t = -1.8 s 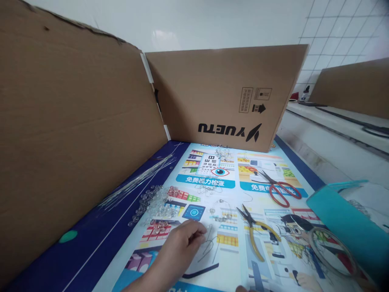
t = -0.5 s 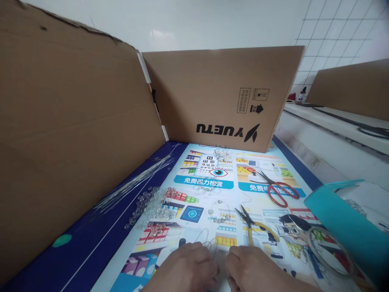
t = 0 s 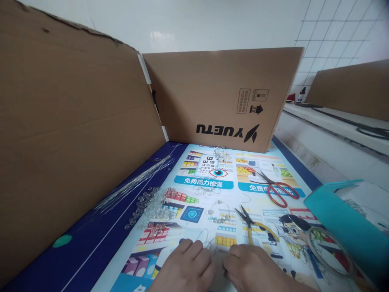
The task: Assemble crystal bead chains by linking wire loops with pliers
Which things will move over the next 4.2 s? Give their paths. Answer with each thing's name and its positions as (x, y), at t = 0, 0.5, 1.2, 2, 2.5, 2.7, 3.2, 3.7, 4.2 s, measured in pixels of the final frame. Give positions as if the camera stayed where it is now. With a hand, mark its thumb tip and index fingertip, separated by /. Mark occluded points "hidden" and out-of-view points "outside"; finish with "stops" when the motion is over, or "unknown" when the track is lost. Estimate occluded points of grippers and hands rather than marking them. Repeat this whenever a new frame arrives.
bent wire with crystal beads: (219, 268) (221, 270) (218, 252) (219, 251) (218, 256) (218, 256) (208, 249) (212, 256) (218, 274)
left hand: (207, 266)/(206, 273) (209, 268)/(209, 277) (198, 257)/(208, 267) (218, 256)/(216, 259) (219, 260)/(213, 265) (219, 261)/(213, 265) (201, 260)/(204, 262) (202, 270)/(207, 272) (215, 280)/(210, 291)
right hand: (228, 267)/(232, 273) (225, 267)/(231, 277) (233, 259)/(228, 263) (223, 246)/(226, 249) (220, 251)/(225, 255) (220, 250)/(224, 255) unknown

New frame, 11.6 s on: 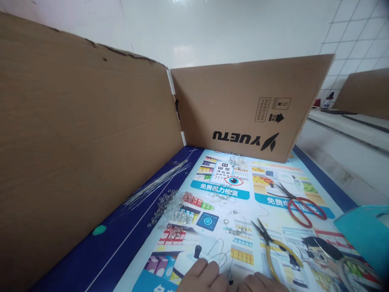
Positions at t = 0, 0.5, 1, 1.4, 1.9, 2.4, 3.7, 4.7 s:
yellow-handled pliers: (269, 240) (269, 240) (269, 240) (269, 240) (269, 240) (269, 240) (275, 252) (278, 261)
bent wire with crystal beads: outside (235, 281) (235, 274) (231, 270) (232, 268) (232, 269) (230, 271) (217, 252)

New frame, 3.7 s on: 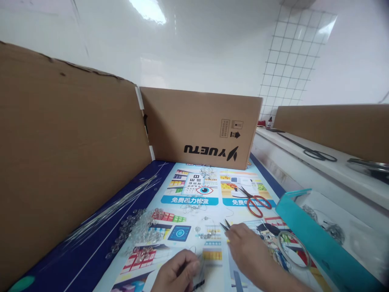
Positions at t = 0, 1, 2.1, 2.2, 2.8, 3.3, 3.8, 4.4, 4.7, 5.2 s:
yellow-handled pliers: (235, 238) (236, 242) (236, 241) (230, 249) (225, 251) (222, 253) (221, 256) (225, 265) (226, 264) (226, 251)
bent wire with crystal beads: (200, 264) (188, 253) (190, 254) (194, 248) (200, 247) (201, 250) (199, 252) (204, 258) (204, 258) (198, 251)
left hand: (199, 260)/(195, 272) (188, 245)/(185, 259) (191, 239)/(190, 252) (196, 235)/(193, 247) (202, 230)/(199, 244) (203, 236)/(200, 249) (204, 237)/(200, 248) (204, 251)/(202, 260) (204, 248)/(204, 257) (200, 238)/(197, 249)
right hand: (234, 244)/(227, 241) (237, 262)/(236, 244) (233, 252)/(230, 246) (230, 257)/(221, 248) (232, 251)/(223, 245) (233, 249)/(222, 246) (231, 252)/(221, 249) (229, 272)/(225, 271) (229, 269)/(226, 272) (230, 251)/(223, 248)

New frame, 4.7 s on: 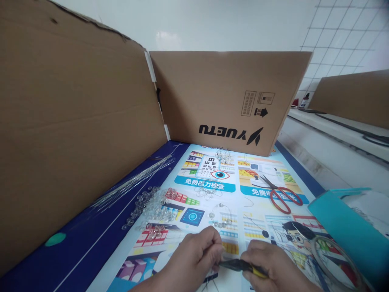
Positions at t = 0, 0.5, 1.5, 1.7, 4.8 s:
yellow-handled pliers: (247, 267) (249, 255) (240, 272) (240, 272) (254, 246)
bent wire with crystal beads: (220, 255) (214, 246) (216, 260) (216, 261) (185, 217)
left hand: (220, 244)/(220, 255) (216, 230)/(212, 242) (222, 241)/(218, 253) (222, 240)/(218, 253) (183, 218)/(182, 222)
right hand: (250, 272)/(245, 274) (253, 254)/(244, 247) (252, 276)/(240, 260) (255, 273)/(240, 260) (248, 250)/(245, 241)

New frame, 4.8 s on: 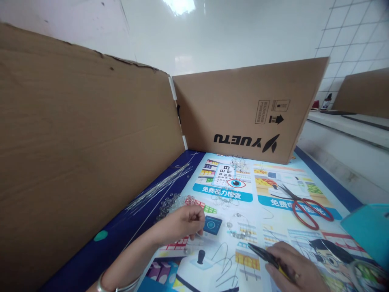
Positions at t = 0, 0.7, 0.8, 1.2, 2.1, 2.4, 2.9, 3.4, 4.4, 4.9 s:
yellow-handled pliers: (275, 262) (276, 259) (274, 258) (272, 259) (271, 262) (271, 263) (271, 262) (271, 263) (268, 263) (268, 264)
bent wire with crystal beads: (203, 225) (259, 282) (251, 284) stops
left hand: (202, 225)/(201, 229) (253, 276)/(260, 290) (230, 245)/(233, 250) (218, 240)/(217, 248) (217, 242)/(216, 248) (216, 243)/(215, 247) (215, 241)/(216, 245) (215, 240)/(216, 246) (220, 242)/(220, 249) (218, 241)/(221, 243)
right hand: (270, 265)/(265, 256) (273, 263)/(268, 259) (272, 264)/(267, 259) (271, 267)/(265, 259) (269, 272)/(264, 263) (269, 271)/(264, 264) (270, 273)/(265, 266) (271, 272)/(263, 264) stops

